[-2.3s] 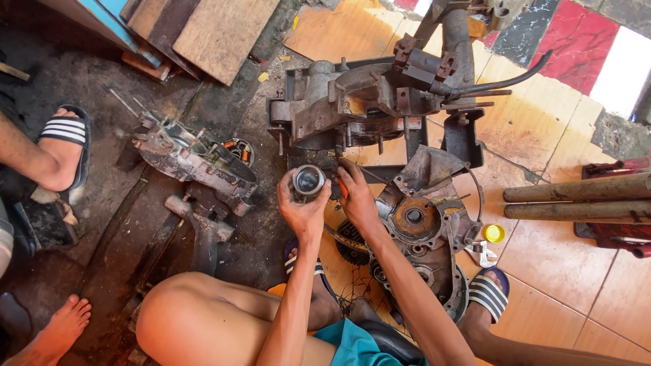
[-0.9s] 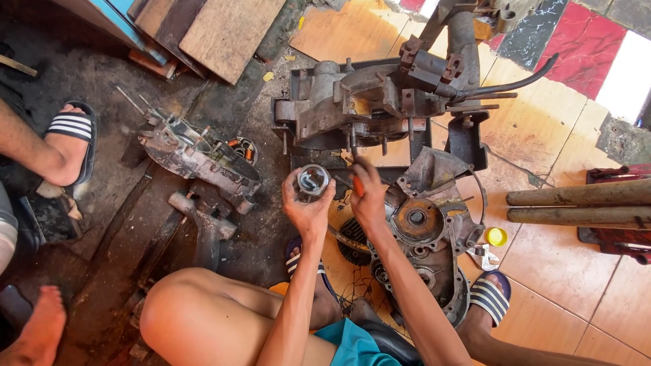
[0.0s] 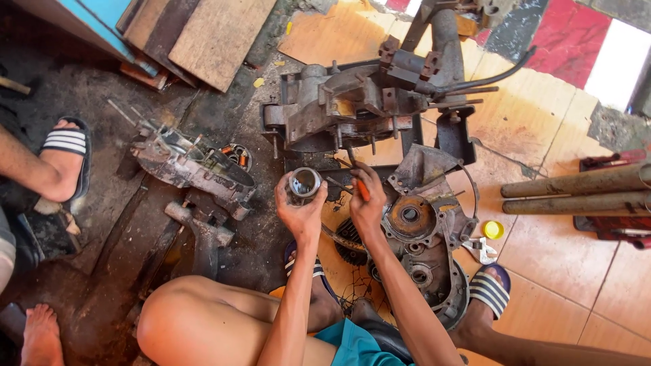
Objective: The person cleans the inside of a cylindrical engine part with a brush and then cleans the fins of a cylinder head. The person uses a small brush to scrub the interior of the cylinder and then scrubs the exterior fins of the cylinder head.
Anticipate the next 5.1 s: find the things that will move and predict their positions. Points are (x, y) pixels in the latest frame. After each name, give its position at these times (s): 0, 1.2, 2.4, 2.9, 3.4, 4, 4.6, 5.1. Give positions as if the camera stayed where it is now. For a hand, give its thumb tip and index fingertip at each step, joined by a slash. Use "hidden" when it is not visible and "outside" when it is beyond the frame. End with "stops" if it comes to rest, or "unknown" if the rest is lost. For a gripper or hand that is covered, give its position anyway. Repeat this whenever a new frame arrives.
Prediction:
small open cylindrical container: (303, 184) (310, 184) (335, 193) (326, 190) (310, 193) (284, 196) (270, 195) (278, 195)
small orange-handled brush: (358, 178) (373, 181) (364, 194) (382, 194) (362, 189) (333, 190) (337, 191) (358, 181)
left hand: (326, 185)/(293, 172) (330, 186)/(298, 172) (352, 202)/(330, 177) (346, 196)/(319, 175) (331, 197)/(301, 181) (305, 194)/(271, 186) (291, 189)/(254, 186) (299, 190)/(263, 185)
right hand: (353, 177)/(350, 171) (377, 184)/(371, 179) (357, 197)/(357, 188) (381, 193)/(384, 190) (362, 185)/(368, 188) (330, 193)/(337, 196) (333, 193)/(339, 201) (351, 185)/(360, 191)

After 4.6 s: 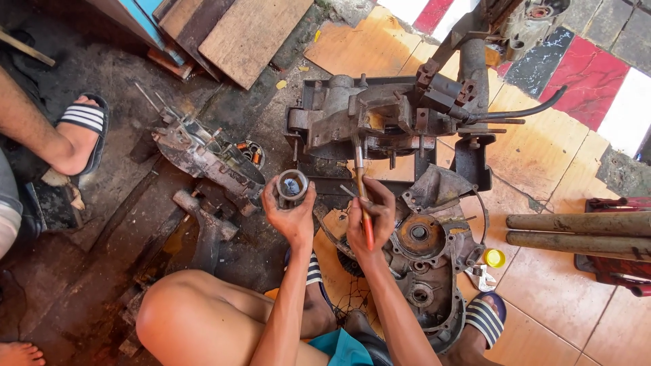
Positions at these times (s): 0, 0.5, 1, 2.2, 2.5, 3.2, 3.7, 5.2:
small open cylindrical container: (291, 187) (299, 189) (307, 189) (306, 187) (294, 186) (287, 184) (285, 184) (296, 179)
small orange-handled brush: (362, 192) (388, 186) (413, 188) (357, 193) (347, 208) (330, 194) (324, 193) (344, 187)
left hand: (312, 185)/(277, 177) (320, 186)/(286, 177) (328, 188)/(294, 176) (326, 186)/(292, 174) (318, 183)/(282, 175) (309, 179)/(273, 173) (308, 178)/(271, 173) (319, 178)/(283, 168)
right hand: (358, 194)/(363, 202) (380, 188)/(389, 195) (411, 196)/(422, 207) (351, 184)/(351, 189) (339, 216)/(342, 219) (325, 196)/(327, 194) (319, 195)/(325, 192) (342, 188)/(342, 186)

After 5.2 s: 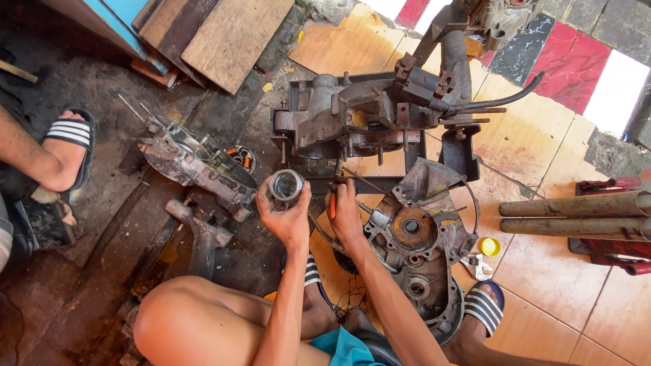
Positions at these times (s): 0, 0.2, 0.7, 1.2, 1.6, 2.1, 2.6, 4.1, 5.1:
small open cylindrical container: (285, 187) (286, 187) (289, 187) (294, 188) (297, 187) (303, 187) (308, 189) (314, 189) (314, 188)
small orange-handled brush: (335, 191) (339, 190) (365, 197) (410, 193) (401, 195) (395, 194) (390, 190) (363, 199) (356, 188)
left hand: (308, 184)/(271, 177) (309, 184)/(272, 177) (313, 184)/(276, 177) (316, 186)/(281, 177) (322, 186)/(286, 175) (326, 187)/(289, 176) (333, 190)/(297, 176) (338, 190)/(303, 176) (337, 191)/(304, 177)
right hand: (332, 191)/(332, 190) (339, 193)/(338, 191) (361, 199)/(362, 200) (403, 193)/(406, 201) (397, 190)/(399, 199) (391, 193)/(392, 199) (385, 189)/(387, 192) (358, 199)/(359, 198) (353, 190)/(352, 186)

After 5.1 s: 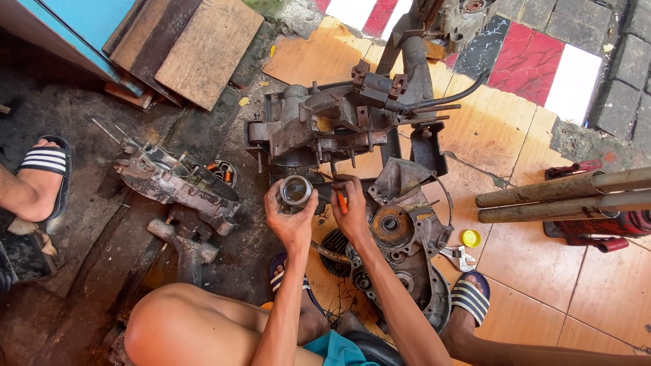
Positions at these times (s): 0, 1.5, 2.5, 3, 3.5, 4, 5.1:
small open cylindrical container: (295, 192) (274, 193) (277, 193) (282, 196) (291, 200) (296, 198) (285, 199)
small orange-handled brush: (338, 189) (323, 182) (317, 181) (314, 185) (339, 201) (315, 197) (318, 178)
left hand: (318, 193)/(284, 182) (299, 190)/(262, 183) (301, 190)/(265, 183) (301, 194)/(269, 188) (312, 203)/(282, 189) (314, 203)/(289, 189) (304, 199)/(275, 191)
right hand: (335, 191)/(333, 187) (320, 178)/(319, 178) (307, 177)/(308, 177) (304, 183)/(308, 182) (344, 199)/(344, 201) (305, 199)/(308, 197) (308, 175)/(305, 168)

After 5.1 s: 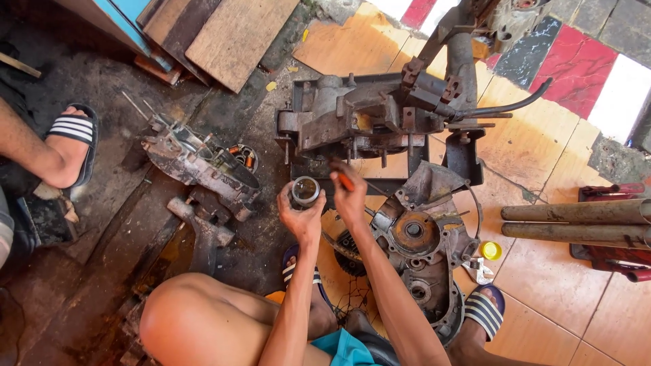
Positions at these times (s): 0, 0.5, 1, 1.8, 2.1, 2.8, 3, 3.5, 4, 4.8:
small orange-handled brush: (341, 175) (344, 171) (354, 167) (350, 175) (350, 173) (336, 176) (347, 178) (342, 184) (339, 179) (333, 176)
right hand: (331, 171)/(328, 163) (333, 164)/(332, 162) (347, 165)/(344, 163) (343, 173)/(338, 168) (342, 168)/(339, 163) (327, 173)/(324, 165) (341, 170)/(342, 160) (330, 180)/(330, 172) (329, 179)/(327, 172) (322, 176)/(320, 170)

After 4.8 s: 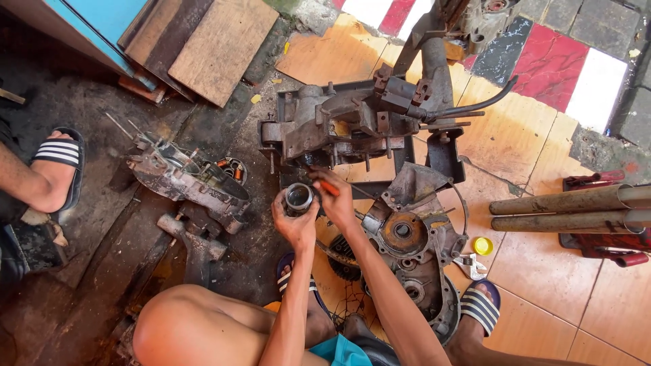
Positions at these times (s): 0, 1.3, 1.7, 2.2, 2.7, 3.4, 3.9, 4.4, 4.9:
small open cylindrical container: (298, 198) (317, 200) (341, 208) (350, 213) (355, 213) (358, 214) (363, 218) (382, 229) (382, 228)
small orange-handled brush: (321, 182) (343, 209) (375, 209) (432, 256) (404, 276) (398, 265) (410, 268) (429, 250) (458, 251)
left hand: (317, 199)/(288, 189) (332, 207)/(310, 188) (358, 215)/(335, 193) (365, 222)/(345, 198) (367, 221)/(349, 198) (373, 224)/(353, 199) (377, 229)/(357, 201) (396, 241)/(381, 210) (394, 242)/(380, 209)
right hand: (311, 182)/(308, 176) (338, 211)/(338, 202) (371, 208)/(367, 205) (423, 250)/(415, 249) (394, 277)/(393, 270) (393, 265)/(388, 263) (402, 267)/(398, 264) (420, 250)/(416, 249) (477, 252)/(461, 246)

